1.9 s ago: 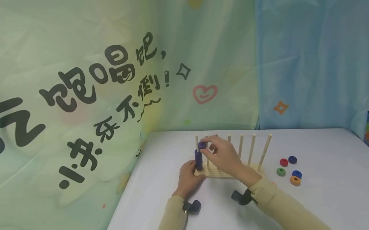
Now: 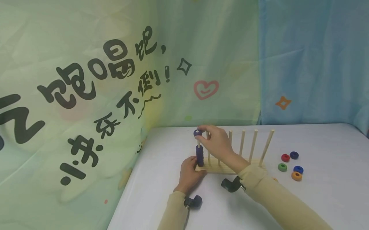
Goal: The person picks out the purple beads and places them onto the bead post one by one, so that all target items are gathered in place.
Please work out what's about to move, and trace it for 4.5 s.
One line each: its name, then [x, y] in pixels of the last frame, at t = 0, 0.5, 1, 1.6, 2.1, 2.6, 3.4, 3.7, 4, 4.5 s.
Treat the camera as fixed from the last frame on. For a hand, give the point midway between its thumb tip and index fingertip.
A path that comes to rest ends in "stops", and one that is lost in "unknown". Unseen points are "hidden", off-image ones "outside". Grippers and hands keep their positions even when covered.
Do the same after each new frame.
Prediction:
purple bead: [198, 133] [199, 144] stops
right hand: [201, 132] [203, 131] [211, 140] [220, 154] [228, 162] [238, 166] [256, 162] [268, 160] [276, 159] [286, 157]

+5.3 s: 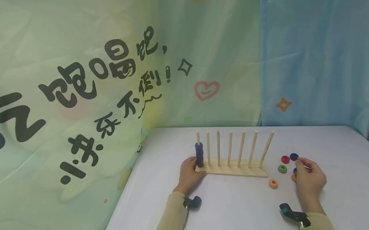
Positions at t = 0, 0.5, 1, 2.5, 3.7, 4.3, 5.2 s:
purple bead: [294, 157] [294, 157] [294, 157] [293, 157] [295, 158] [283, 158] [264, 165]
right hand: [300, 157] [302, 158] [301, 156] [297, 157] [299, 157] [286, 156] [266, 162]

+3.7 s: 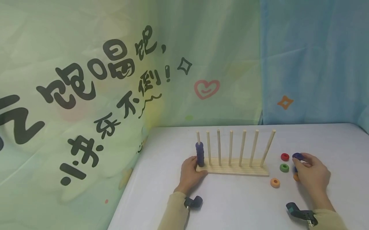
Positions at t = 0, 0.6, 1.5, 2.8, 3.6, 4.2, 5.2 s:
purple bead: [298, 157] [285, 157] [266, 164] [235, 174] [226, 178] [221, 166] [204, 144]
right hand: [302, 156] [288, 155] [267, 161] [237, 173] [228, 177] [224, 164] [208, 142]

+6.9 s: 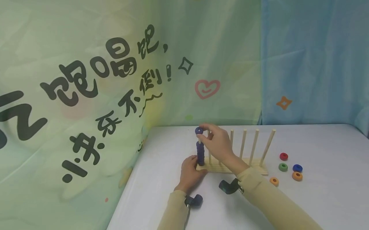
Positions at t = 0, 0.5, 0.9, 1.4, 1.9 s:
purple bead: [199, 131] [199, 134] [199, 140] stops
right hand: [203, 130] [202, 131] [205, 129] [221, 145] [239, 167]

